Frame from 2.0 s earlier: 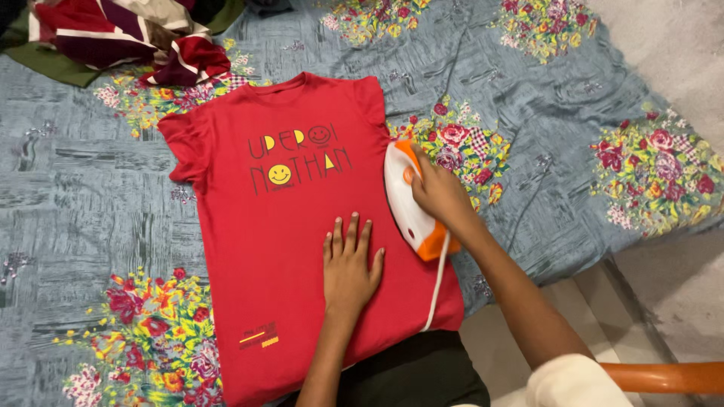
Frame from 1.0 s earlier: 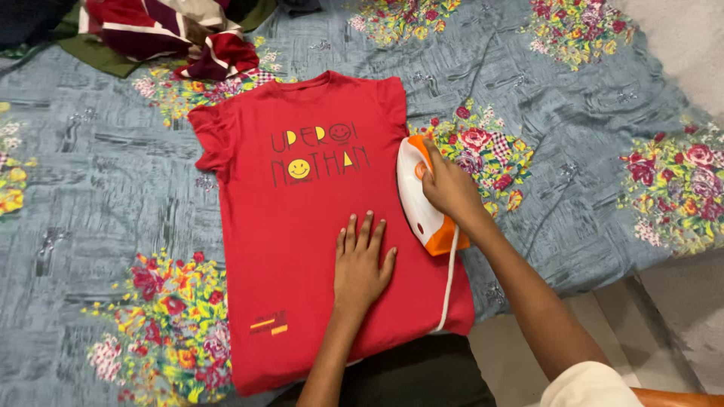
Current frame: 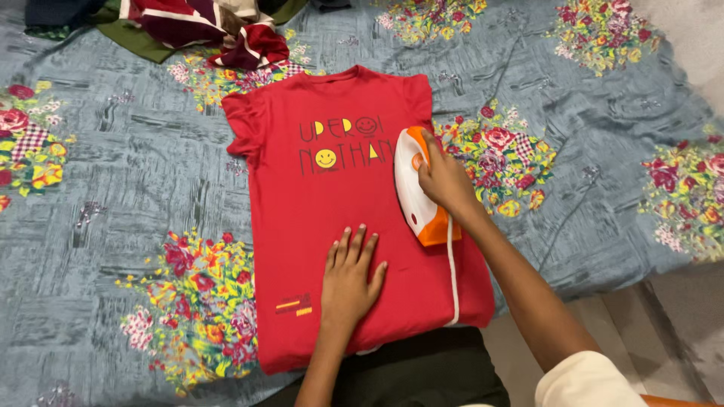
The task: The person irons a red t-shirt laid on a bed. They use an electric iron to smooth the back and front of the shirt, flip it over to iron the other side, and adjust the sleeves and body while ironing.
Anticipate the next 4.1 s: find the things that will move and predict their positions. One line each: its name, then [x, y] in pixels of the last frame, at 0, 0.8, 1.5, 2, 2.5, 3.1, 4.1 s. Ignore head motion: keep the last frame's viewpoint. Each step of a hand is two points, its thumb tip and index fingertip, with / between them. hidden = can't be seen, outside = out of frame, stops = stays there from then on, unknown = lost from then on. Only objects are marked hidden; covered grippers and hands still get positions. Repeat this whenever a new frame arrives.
orange and white electric iron: [423, 188] [379, 200] [352, 280] [328, 242] [310, 280] [315, 274] [293, 155]
left hand: [383, 264]/[372, 234] [361, 283]/[349, 252] [311, 298]/[296, 272] [303, 299]/[286, 275] [293, 295]/[277, 269] [287, 292]/[279, 275] [287, 255]/[277, 256]
right hand: [421, 164]/[426, 129] [377, 176]/[379, 142] [354, 258]/[349, 216] [324, 209]/[324, 172] [309, 254]/[301, 212] [303, 244]/[301, 207] [288, 135]/[290, 100]

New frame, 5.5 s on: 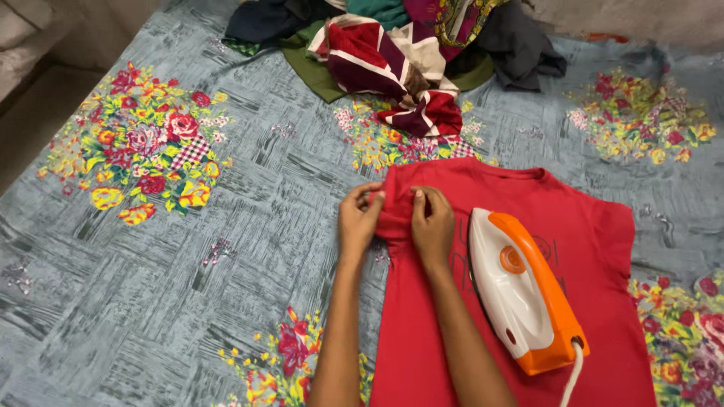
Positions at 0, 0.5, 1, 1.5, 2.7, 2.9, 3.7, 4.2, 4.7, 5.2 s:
left hand: [382, 192]/[379, 186] [376, 189]/[350, 184] [357, 179]/[350, 165] [356, 177]/[351, 163] [362, 190]/[353, 194] [358, 189]/[348, 186] [363, 183]/[353, 165] [363, 179]/[354, 179] [353, 176]/[349, 173] [363, 180]/[358, 169]
right hand: [421, 191]/[416, 190] [411, 194]/[405, 200] [360, 249]/[377, 238] [368, 242]/[371, 236] [371, 241]/[380, 239] [377, 228]/[385, 229] [413, 208]/[411, 193] [410, 210]/[409, 194] [407, 210]/[409, 194] [403, 211]/[407, 190]

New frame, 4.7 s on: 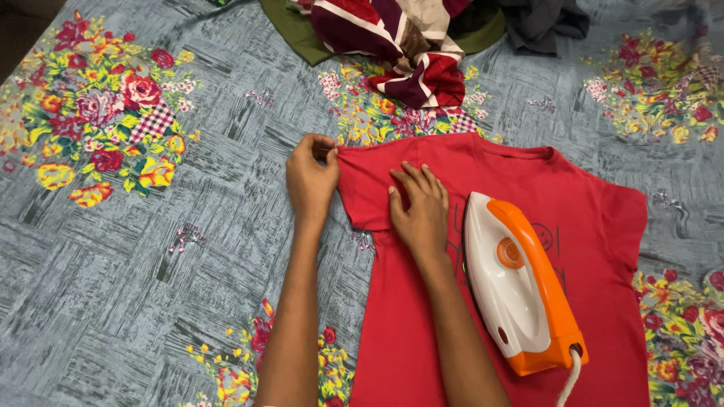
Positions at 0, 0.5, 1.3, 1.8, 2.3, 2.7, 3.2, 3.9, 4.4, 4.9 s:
orange and white electric iron: [520, 283] [520, 283] [520, 283] [520, 283] [520, 283] [485, 295] [484, 254] [384, 163] [375, 163] [408, 197]
red printed t-shirt: [505, 315] [506, 317] [504, 316] [502, 316] [489, 327] stops
left hand: [333, 151]/[329, 147] [343, 155]/[338, 142] [328, 157]/[325, 137] [317, 154]/[306, 135] [348, 221]/[348, 188] [343, 244]/[348, 215] [332, 237]/[340, 221] [336, 225]/[342, 201] [335, 222]/[335, 210] [333, 225]/[333, 195]
right hand: [393, 190]/[395, 172] [388, 191]/[393, 167] [387, 191]/[393, 167] [388, 190]/[393, 167] [391, 182]/[398, 164] [499, 306]/[506, 288] [505, 297]/[535, 265] [395, 176]/[414, 144] [387, 181]/[403, 147] [431, 224]/[451, 191]

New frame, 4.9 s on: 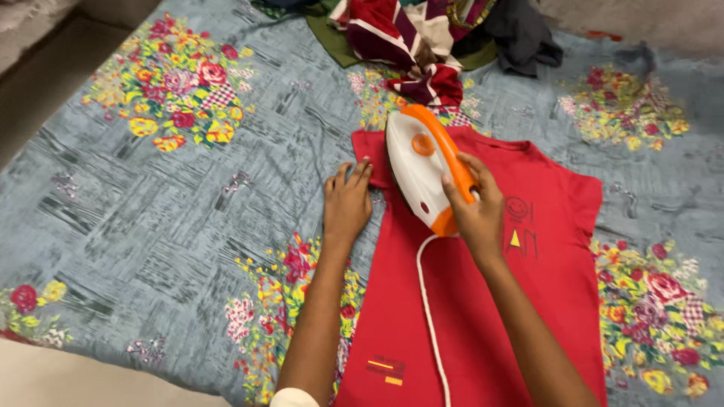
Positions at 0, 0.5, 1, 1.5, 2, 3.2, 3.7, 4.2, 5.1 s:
orange and white electric iron: [428, 170] [410, 135] [427, 209] [402, 151] [404, 176] [417, 148] [433, 188] [423, 160] [421, 181]
left hand: [366, 190]/[369, 166] [371, 184]/[372, 169] [372, 186]/[366, 185] [370, 185]/[364, 184] [370, 189]/[362, 182] [383, 192]/[382, 172] [376, 189]/[376, 169] [380, 188]/[378, 166] [377, 175]/[363, 177]
right hand: [447, 180]/[463, 157] [419, 143]/[435, 127] [439, 221]/[453, 205] [410, 156]/[425, 145] [414, 187]/[428, 175] [426, 150]/[442, 131] [449, 200]/[473, 180] [436, 167]/[448, 153] [432, 192]/[447, 176]

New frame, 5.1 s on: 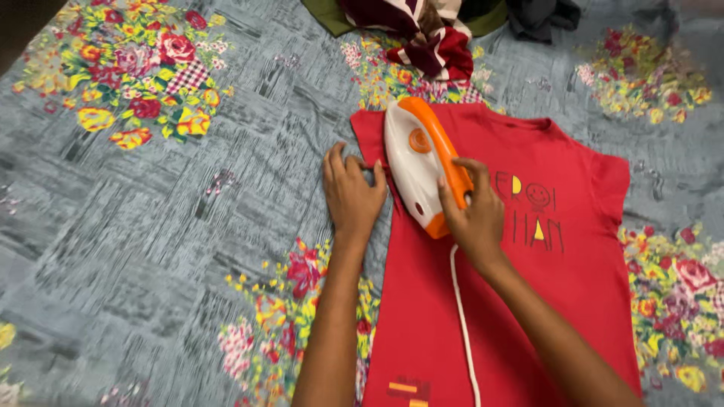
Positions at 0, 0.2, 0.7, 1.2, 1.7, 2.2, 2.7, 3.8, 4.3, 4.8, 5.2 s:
orange and white electric iron: [425, 165] [408, 114] [432, 194] [404, 128] [466, 190] [479, 116] [526, 161] [559, 142] [572, 159] [580, 144] [592, 224]
left hand: [377, 162]/[360, 164] [377, 162]/[366, 159] [364, 173]/[357, 171] [365, 166]/[357, 164] [408, 187]/[403, 164] [437, 204]/[432, 167] [428, 211]/[425, 175] [492, 192]/[483, 158] [494, 192]/[490, 160] [490, 198]/[484, 165] [522, 211]/[519, 175]
right hand: [442, 181]/[459, 162] [423, 125]/[439, 108] [460, 204]/[475, 180] [418, 145]/[431, 128] [487, 201]/[503, 182] [494, 124]/[507, 113] [547, 165]/[568, 148] [580, 148]/[595, 128] [581, 168]/[596, 157] [597, 144]/[608, 136] [604, 229]/[637, 203]

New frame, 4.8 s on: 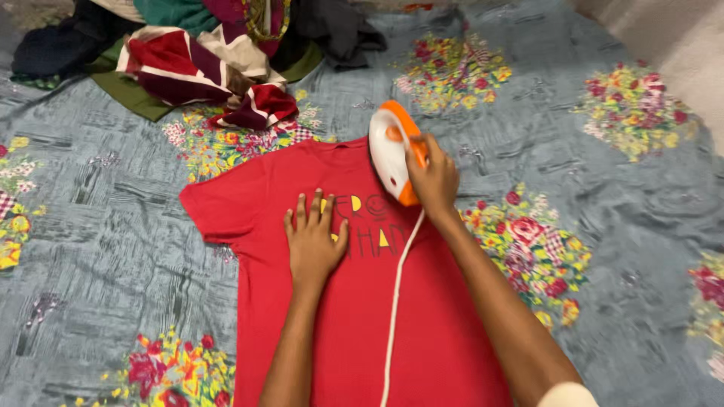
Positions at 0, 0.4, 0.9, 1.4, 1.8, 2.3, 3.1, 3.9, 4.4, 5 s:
orange and white electric iron: [397, 153] [415, 224] [387, 145] [423, 228] [403, 196] [408, 231] [399, 171] [395, 171] [412, 207] [419, 163]
left hand: [345, 222]/[329, 194] [380, 223]/[366, 192] [379, 214]/[368, 185] [374, 218]/[364, 193] [374, 196]/[365, 174] [368, 200]/[355, 175] [371, 206]/[365, 178] [373, 208]/[366, 182] [386, 185]/[381, 162] [381, 184]/[377, 161]
right hand: [409, 149]/[416, 139] [426, 225]/[440, 195] [393, 151]/[405, 116] [432, 230]/[443, 191] [407, 193]/[415, 154] [414, 218]/[421, 176] [399, 151]/[418, 120] [398, 158]/[411, 124] [415, 197]/[429, 156] [426, 148]/[438, 116]

